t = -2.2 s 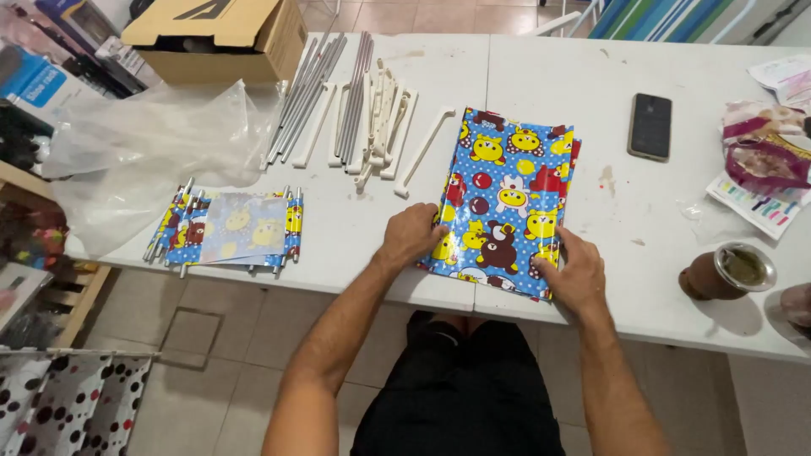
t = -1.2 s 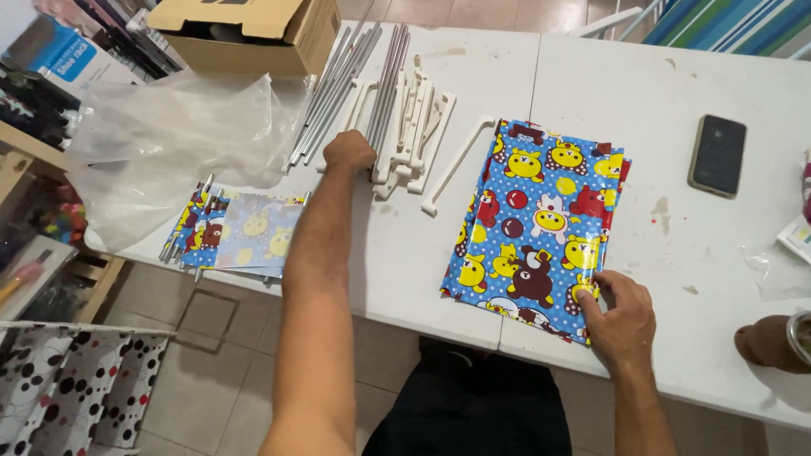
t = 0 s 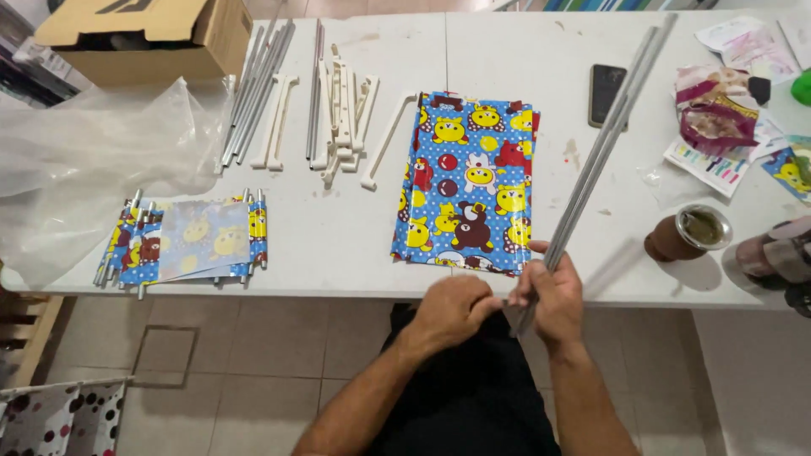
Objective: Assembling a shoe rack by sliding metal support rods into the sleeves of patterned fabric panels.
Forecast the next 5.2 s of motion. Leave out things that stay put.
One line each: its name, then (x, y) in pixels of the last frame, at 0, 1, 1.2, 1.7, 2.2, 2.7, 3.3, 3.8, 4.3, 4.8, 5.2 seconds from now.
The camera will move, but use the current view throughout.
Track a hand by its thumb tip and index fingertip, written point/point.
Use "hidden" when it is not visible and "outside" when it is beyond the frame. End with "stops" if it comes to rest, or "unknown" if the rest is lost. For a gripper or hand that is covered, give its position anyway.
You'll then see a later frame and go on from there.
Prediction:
blue cartoon-print fabric panel: (466, 184) (471, 186) (472, 184) (434, 149) (430, 189) (421, 199) (413, 200) (416, 177) stops
silver metal rod: (585, 171) (588, 228) (587, 231) (568, 233) (536, 243) (512, 233) (565, 248) (572, 304) (566, 315) stops
silver metal rod: (597, 171) (606, 230) (606, 233) (587, 231) (550, 240) (528, 231) (579, 245) (593, 288) (587, 303) stops
left hand: (503, 300)/(487, 303) (508, 271)/(502, 261) (495, 247)/(503, 242) (389, 184)/(362, 169) (396, 255)/(390, 231) (454, 326)/(443, 278) (421, 279)/(425, 283) (458, 244)/(452, 244) stops
right hand: (535, 263)/(532, 244) (577, 309)/(569, 294) (577, 312)/(569, 297) (562, 306)/(553, 293) (532, 304)/(531, 295) (515, 302)/(511, 291) (576, 308)/(565, 298) (634, 374)/(636, 363) (633, 381)/(634, 369) stops

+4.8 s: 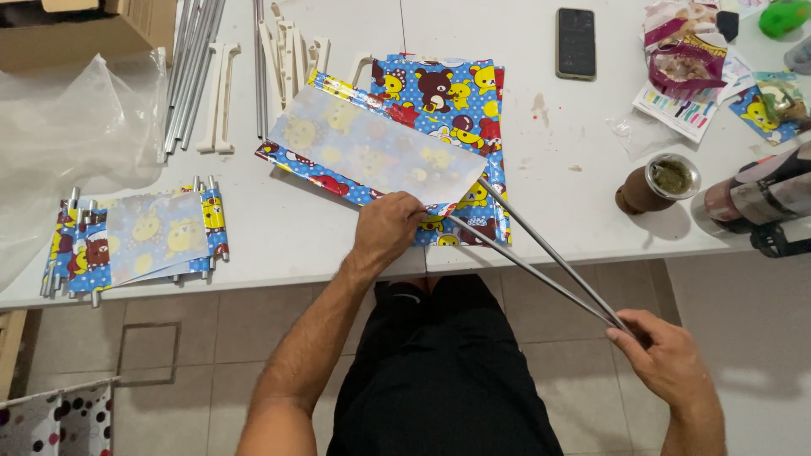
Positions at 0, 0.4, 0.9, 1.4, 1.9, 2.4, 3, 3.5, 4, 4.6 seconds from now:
blue cartoon-print fabric panel: (374, 148) (373, 150) (374, 149) (375, 154) (390, 169) (405, 185) (425, 191) (416, 186) stops
silver metal rod: (542, 276) (542, 276) (545, 276) (557, 284) (535, 286) (420, 232) (408, 233) (380, 223) stops
silver metal rod: (561, 262) (561, 262) (564, 261) (566, 272) (540, 264) (489, 183) (513, 174) (561, 184) (608, 276) (594, 280)
left hand: (427, 212)/(421, 213) (427, 212)/(421, 214) (429, 212)/(421, 214) (433, 222)/(425, 223) (451, 247)/(456, 243) (484, 266)/(484, 263) (493, 282)/(494, 276) (478, 251)/(471, 245) (520, 191)/(522, 202) (522, 190)/(525, 196)
right hand: (611, 337)/(613, 322) (613, 336)/(615, 322) (614, 335)/(615, 323) (635, 340)/(635, 326) (596, 326)/(595, 317) (523, 260)/(528, 256) (516, 261)/(520, 261) (578, 269)/(565, 268) (654, 339)/(653, 327) (647, 338)/(648, 326)

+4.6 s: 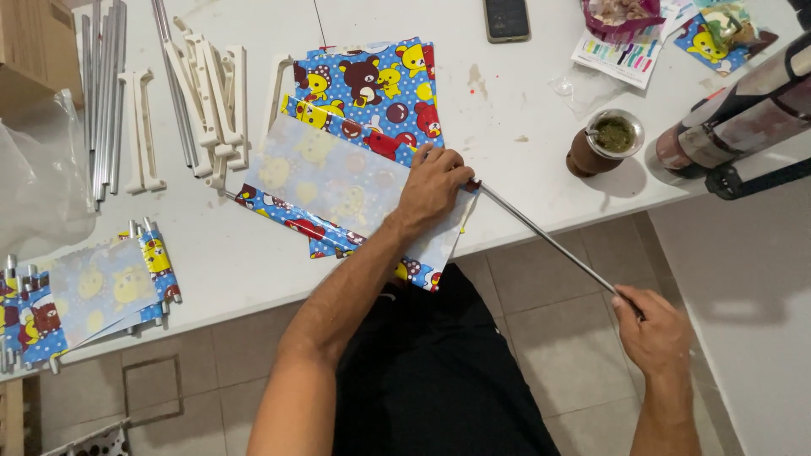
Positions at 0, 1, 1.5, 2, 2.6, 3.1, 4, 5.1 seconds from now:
blue cartoon-print fabric panel: (355, 190) (349, 200) (368, 195) (361, 192) (335, 192) (327, 197) (317, 198) (299, 194)
silver metal rod: (327, 236) (318, 238) (321, 233) (283, 236) stops
silver metal rod: (560, 250) (486, 212) (405, 161) (397, 166) (368, 155) (365, 159) (342, 149) (306, 132)
white plastic connector bar: (271, 99) (271, 99) (271, 99) (271, 99) (190, 102) (182, 117) (263, 95) (277, 109)
white plastic connector bar: hidden hidden hidden hidden hidden hidden (280, 66) (317, 57)
left hand: (466, 174)/(472, 179) (475, 199)/(477, 202) (483, 199)/(488, 197) (261, 124)/(256, 121) (201, 135)/(190, 130) (198, 146)/(183, 142) (281, 129)/(274, 130) (334, 150)/(342, 151)
right hand: (618, 300)/(618, 288) (538, 248)/(540, 232) (483, 201)/(497, 190) (462, 207)/(473, 195) (441, 199)/(449, 188) (442, 199)/(449, 186) (439, 181)/(437, 175) (401, 166)/(397, 144)

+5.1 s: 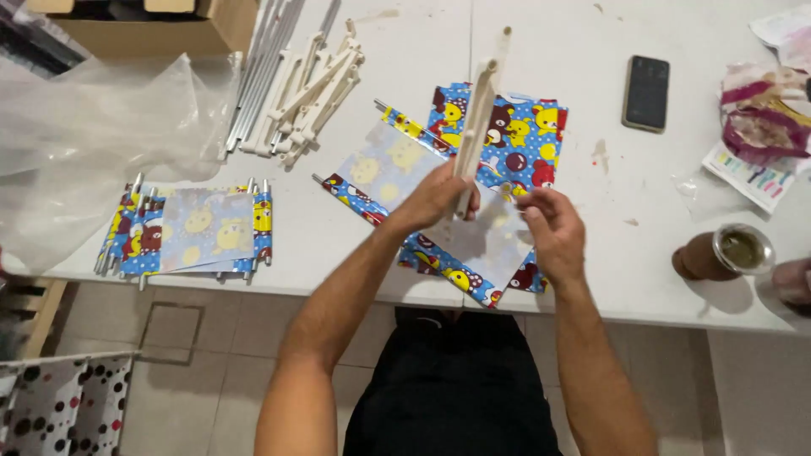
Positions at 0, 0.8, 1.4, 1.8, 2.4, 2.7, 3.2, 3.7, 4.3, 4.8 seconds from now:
blue cartoon-print fabric panel: (424, 206) (434, 200) (419, 213) (389, 216) (418, 226) (427, 237) (433, 232) (428, 219) (411, 220) (409, 212)
silver metal rod: (399, 237) (404, 237) (400, 262) (381, 229) (425, 176) (431, 182) (430, 179) (441, 166) (436, 168) (428, 158)
silver metal rod: (454, 155) (453, 157) (412, 164) (410, 185) (397, 274) (409, 284) (416, 284) (405, 272) (389, 270) (392, 265)
white plastic connector bar: (471, 133) (620, 173) (526, 217) (584, 217) (563, 158) (558, 146) (551, 149) (549, 147) (596, 145) (570, 190)
white plastic connector bar: (492, 95) (608, 196) (618, 227) stops
left hand: (474, 178)/(476, 181) (480, 276)/(477, 271) (481, 263)/(481, 257) (463, 215)/(460, 216) (495, 185)/(496, 185) (407, 166)/(410, 143) (332, 180)/(330, 148) (398, 169)/(390, 145) (504, 178)/(504, 175) (515, 157)/(513, 159)
right hand: (528, 212)/(530, 191) (620, 214)/(621, 221) (517, 267)/(523, 255) (555, 262)/(564, 249) (533, 201)/(549, 184) (528, 196)/(533, 191) (527, 198)/(530, 191) (526, 198)/(531, 188) (598, 168)/(583, 168) (578, 177)/(575, 170)

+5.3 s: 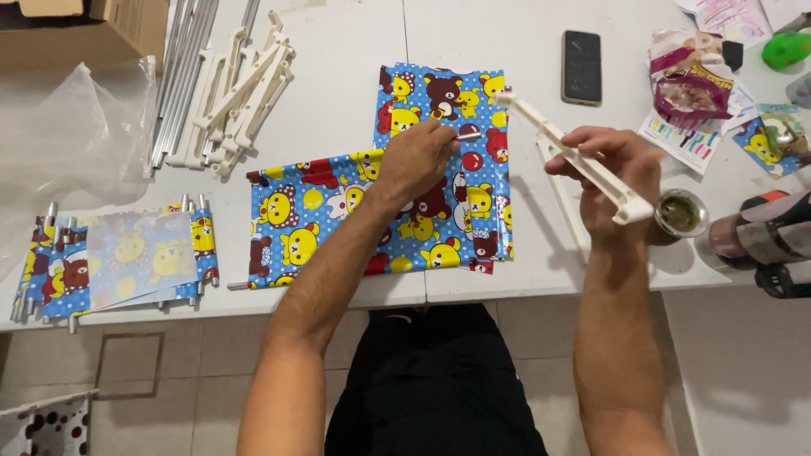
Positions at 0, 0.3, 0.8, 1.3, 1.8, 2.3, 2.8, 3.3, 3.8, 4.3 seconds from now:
blue cartoon-print fabric panel: (362, 215) (363, 216) (371, 212) (370, 209) (370, 211) (369, 209) (377, 213) (381, 216) (378, 217) (369, 215)
silver metal rod: (351, 272) (351, 273) (360, 268) (362, 269) (362, 271) (364, 269) (369, 270) (384, 270) (378, 269) (376, 265)
white plastic connector bar: (574, 157) (558, 132) (526, 177) (514, 205) (514, 201) (510, 201) (500, 187) (498, 182) (499, 184) (496, 202)
left hand: (455, 140)/(455, 142) (455, 140)/(454, 142) (464, 138)/(468, 139) (469, 130)/(470, 141) (471, 133)/(468, 150) (475, 126)/(470, 146) (442, 143)/(450, 121) (272, 282)/(260, 265) (254, 287)/(252, 269) (445, 280)/(451, 266)
right hand: (593, 197)/(588, 147) (542, 181)/(605, 114) (515, 161)/(518, 140) (512, 156)/(511, 118) (510, 154)/(509, 117) (508, 152)/(511, 116) (478, 175)/(503, 121) (495, 259)/(482, 237) (478, 256)/(476, 249) (539, 221)/(546, 216)

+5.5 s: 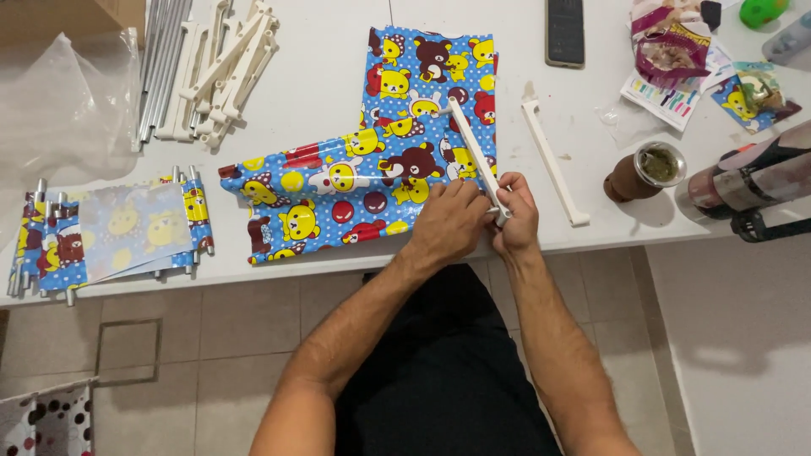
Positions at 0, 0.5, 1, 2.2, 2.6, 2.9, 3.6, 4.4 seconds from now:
blue cartoon-print fabric panel: (355, 187) (359, 181) (361, 184) (377, 169) (388, 151) (363, 99) (472, 85) (463, 88)
silver metal rod: (337, 144) (359, 129) (344, 165) (374, 119) (404, 85) (412, 24) (581, 85) (575, 84)
silver metal rod: (374, 237) (376, 229) (371, 220) (373, 224) (380, 210) (327, 184) (354, 96) (352, 89)
white plastic connector bar: (476, 157) (489, 149) (476, 169) (495, 142) (514, 151) (529, 169) (435, 201) (434, 202)
left hand: (494, 214)/(483, 208) (495, 208)/(485, 211) (488, 218)/(485, 217) (494, 216)/(491, 214) (480, 248)/(474, 244) (406, 203)/(402, 189) (374, 178)/(380, 174) (381, 176)/(381, 172)
right hand: (498, 187)/(502, 182) (505, 193)/(513, 187) (490, 209)/(487, 178) (497, 181)/(493, 199) (496, 190)/(489, 214) (486, 220)/(476, 217) (487, 165)/(491, 167) (487, 169)/(495, 166)

